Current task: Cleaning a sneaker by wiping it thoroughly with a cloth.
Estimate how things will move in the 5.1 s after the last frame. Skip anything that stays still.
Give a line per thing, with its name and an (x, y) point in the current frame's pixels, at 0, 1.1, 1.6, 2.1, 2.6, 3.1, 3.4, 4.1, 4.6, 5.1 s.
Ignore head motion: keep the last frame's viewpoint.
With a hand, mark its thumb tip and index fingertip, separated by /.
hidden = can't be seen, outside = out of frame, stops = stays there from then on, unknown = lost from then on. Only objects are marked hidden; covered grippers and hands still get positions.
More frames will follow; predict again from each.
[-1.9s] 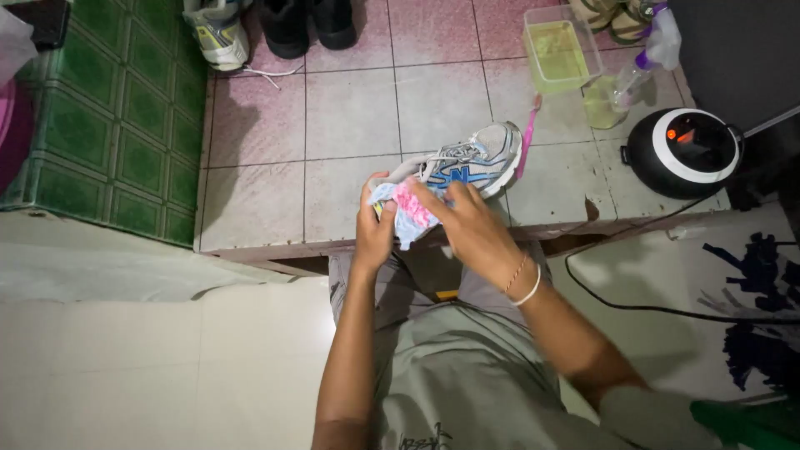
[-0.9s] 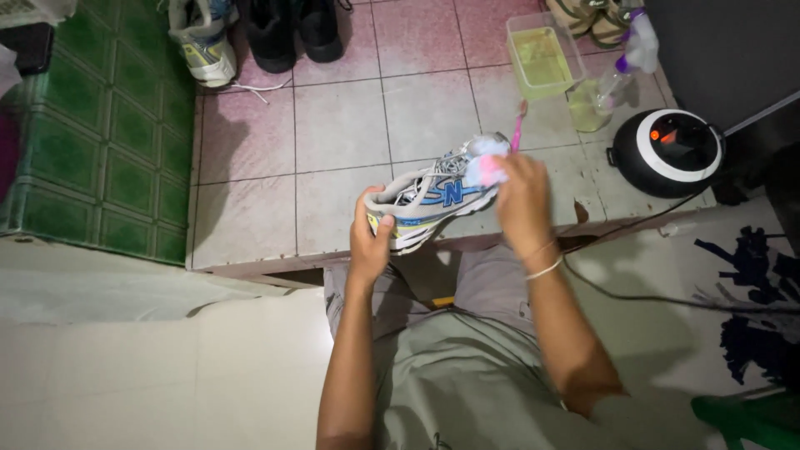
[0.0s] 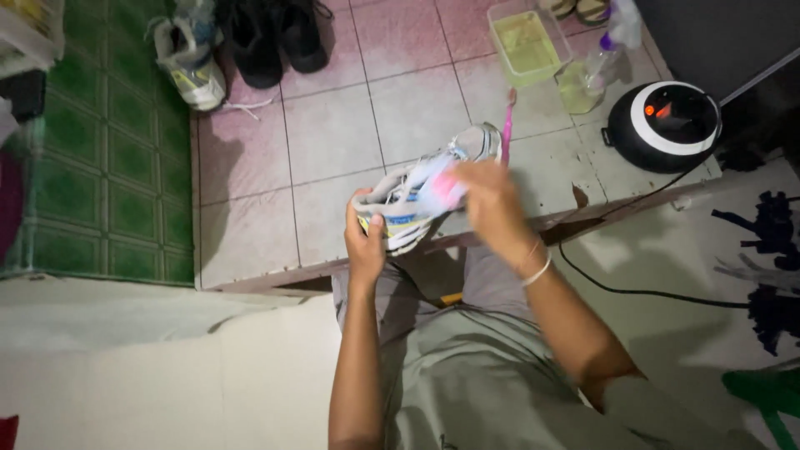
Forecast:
pink and light blue cloth: (440, 185) (414, 215) (490, 132) (449, 190) (477, 160) (417, 200) (400, 234) (388, 225) (485, 148) (435, 193)
right hand: (463, 179)/(437, 176) (437, 216)/(419, 211) (503, 146)/(493, 124) (475, 202)/(454, 186) (506, 176)/(488, 158) (447, 205)/(425, 195) (425, 231)/(403, 230) (406, 220)/(385, 222) (510, 171)/(491, 151) (468, 202)/(442, 191)

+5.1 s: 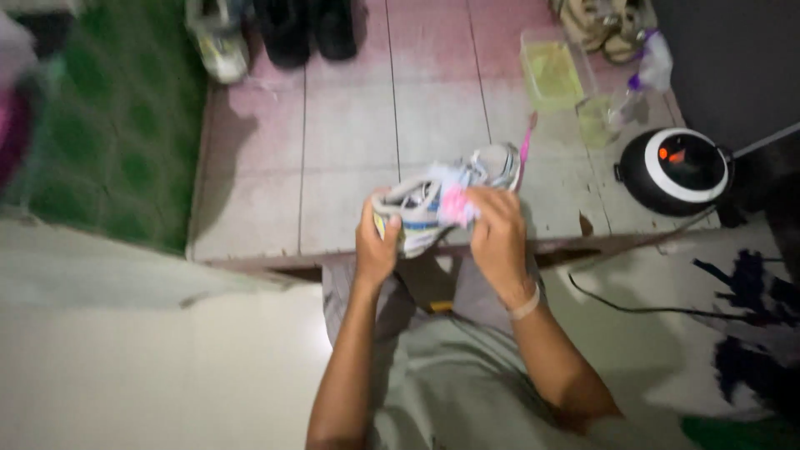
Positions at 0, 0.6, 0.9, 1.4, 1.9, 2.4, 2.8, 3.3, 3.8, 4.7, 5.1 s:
white and blue sneaker: (445, 196) (418, 196) (417, 192) (431, 187) (423, 179) (417, 172) (422, 175) (430, 187) (435, 191) (435, 187) (441, 193)
pink and light blue cloth: (454, 198) (468, 150) (471, 183) (408, 222) (411, 224) (357, 222) (483, 152) (480, 171) (473, 193) (432, 173) (478, 131)
left hand: (397, 216)/(384, 191) (367, 191)/(364, 183) (369, 188)/(362, 180) (370, 185)/(365, 185) (359, 175)/(356, 168) (335, 173)/(347, 169) (378, 191)/(350, 173) (398, 208)/(367, 183) (409, 217)/(391, 183) (418, 244)/(421, 228) (430, 254)/(423, 242)
right hand: (485, 211)/(461, 196) (490, 161)/(467, 147) (485, 197)/(469, 187) (431, 226)/(408, 218) (426, 224)/(410, 222) (373, 223)/(354, 220) (507, 174)/(490, 150) (507, 188)/(491, 167) (483, 205)/(472, 183) (451, 181)/(432, 169) (508, 140)/(481, 135)

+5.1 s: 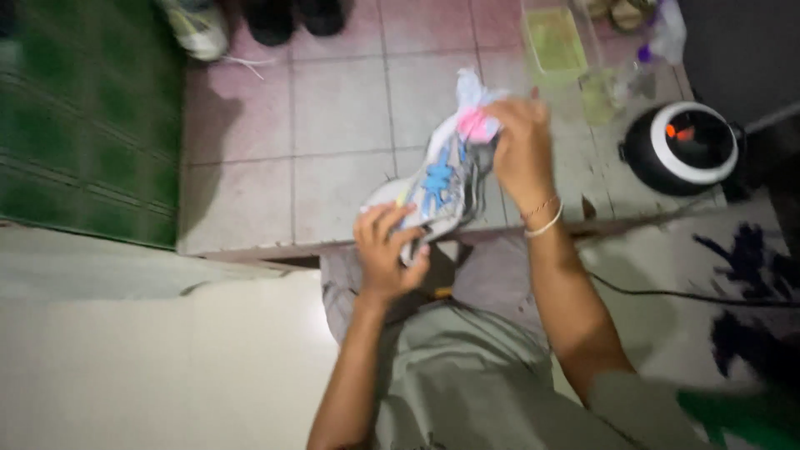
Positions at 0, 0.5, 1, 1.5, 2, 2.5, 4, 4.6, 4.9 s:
white and blue sneaker: (438, 183) (442, 199) (445, 190) (449, 192) (445, 197) (445, 199) (450, 207) (449, 204) (443, 201)
pink and light blue cloth: (475, 115) (432, 200) (406, 210) (400, 207) (437, 188) (452, 184) (492, 178) (503, 182) (451, 195)
left hand: (428, 246)/(421, 233) (423, 247)/(368, 225) (393, 242)/(361, 206) (397, 236)/(382, 204) (393, 233)/(378, 197) (395, 228)/(379, 197) (396, 233)/(373, 203) (398, 231)/(367, 202) (394, 230)/(365, 201)
right hand: (507, 124)/(479, 119) (457, 193)/(437, 187) (414, 222)/(402, 218) (408, 215)/(386, 217) (467, 184)/(443, 180) (473, 197)/(488, 188) (515, 185)/(495, 177) (529, 163)/(509, 166) (469, 196)/(449, 185)

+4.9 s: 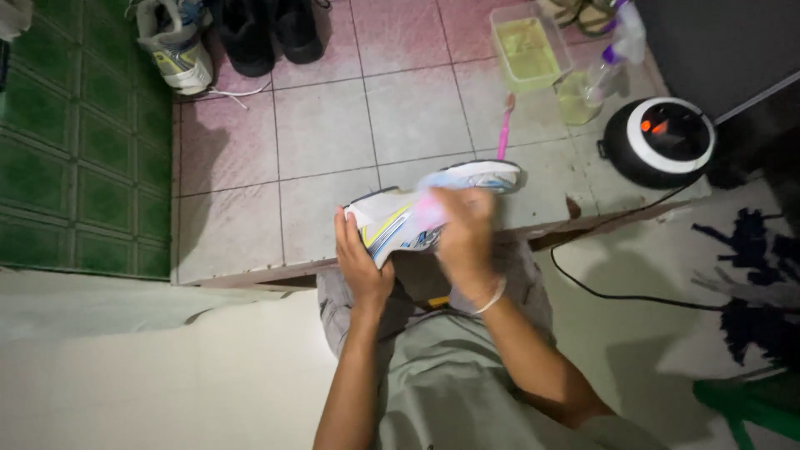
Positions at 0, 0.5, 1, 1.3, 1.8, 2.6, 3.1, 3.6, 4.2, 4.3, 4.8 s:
white and blue sneaker: (428, 210) (432, 209) (427, 211) (439, 204) (445, 203) (445, 203) (445, 203) (442, 204) (440, 196) stops
pink and light blue cloth: (432, 204) (404, 213) (449, 193) (463, 206) (442, 201) (456, 192) (459, 204) (484, 160) (437, 199) (434, 217) (437, 216)
left hand: (381, 242)/(350, 215) (387, 242)/(349, 217) (398, 248)/(344, 219) (445, 255)/(436, 225) (415, 191)/(412, 184) (470, 153)/(476, 127) (455, 168)/(452, 146) (423, 251)/(404, 198) (430, 214)/(422, 201) (419, 200)/(413, 211) (436, 230)/(425, 184)
right hand: (450, 203)/(429, 194) (426, 199)/(403, 187) (481, 182)/(473, 153) (484, 198)/(480, 176) (467, 202)/(459, 177) (471, 204)/(471, 170) (471, 207)/(465, 172) (508, 173)/(511, 151) (443, 211)/(443, 178) (430, 228)/(432, 193) (440, 218)/(446, 177)

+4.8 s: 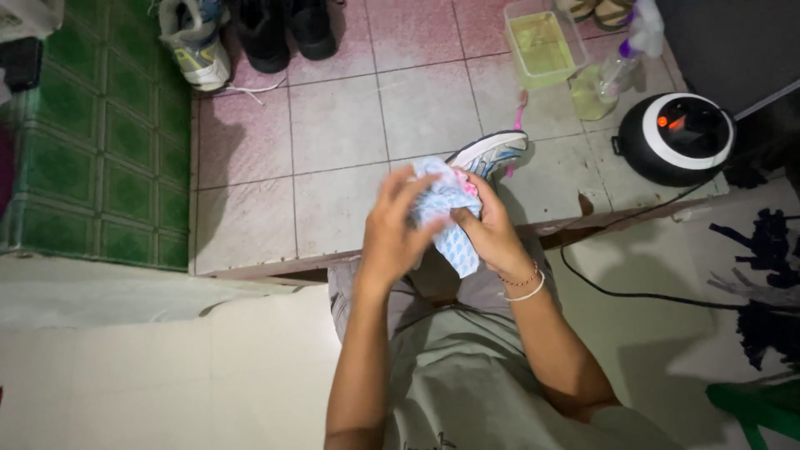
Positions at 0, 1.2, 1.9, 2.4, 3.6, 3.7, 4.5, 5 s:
white and blue sneaker: (452, 188) (452, 188) (452, 188) (452, 188) (452, 188) (452, 188) (450, 191) (449, 207)
pink and light blue cloth: (448, 207) (459, 235) (466, 241) (467, 223) (474, 209) (472, 211) (440, 201) (499, 156)
left hand: (446, 220)/(436, 175) (442, 213)/(445, 210) (434, 179)/(438, 213) (427, 172)/(436, 205) (441, 176)/(435, 164) (440, 175)/(437, 164) (429, 255)/(390, 192) (426, 256)/(394, 200)
right hand: (450, 210)/(456, 169) (453, 223)/(446, 210) (467, 204)/(465, 227) (468, 222)/(477, 188) (480, 207)/(488, 178) (477, 207)/(482, 176) (438, 215)/(422, 206) (505, 178)/(480, 166)

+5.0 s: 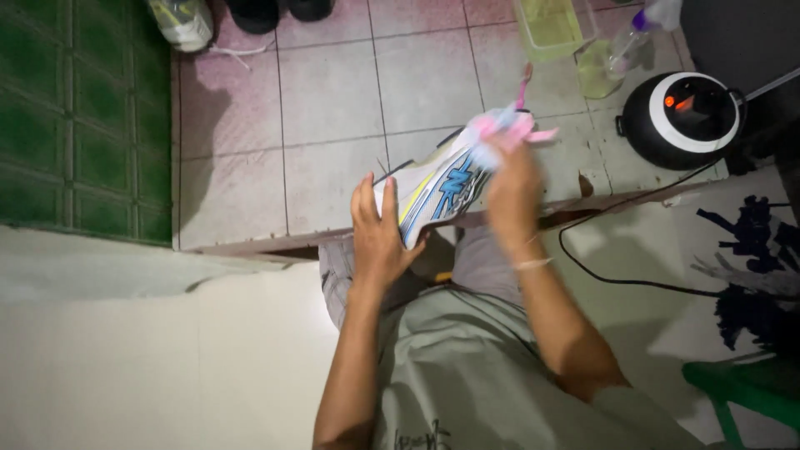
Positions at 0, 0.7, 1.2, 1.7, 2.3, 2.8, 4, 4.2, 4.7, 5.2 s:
white and blue sneaker: (448, 185) (448, 176) (454, 175) (444, 162) (438, 143) (424, 146) (411, 157) (415, 150) (418, 151) (423, 155)
pink and light blue cloth: (502, 132) (397, 217) (396, 209) (444, 166) (484, 149) (476, 134) (467, 139) (410, 185) (425, 166) (439, 179)
left hand: (422, 236)/(390, 177) (418, 237)/(369, 181) (421, 242)/(371, 179) (411, 224)/(358, 155) (390, 196)/(356, 143) (356, 165)/(361, 134) (359, 140)/(353, 135) (352, 135)/(349, 131) (359, 145)/(355, 136) (368, 155)/(361, 143)
right hand: (507, 156)/(482, 142) (401, 228)/(382, 221) (414, 222)/(382, 224) (463, 180)/(430, 171) (493, 168)/(478, 144) (477, 153)/(457, 139) (480, 166)/(452, 144) (435, 201)/(395, 189) (437, 180)/(408, 178) (446, 195)/(420, 186)

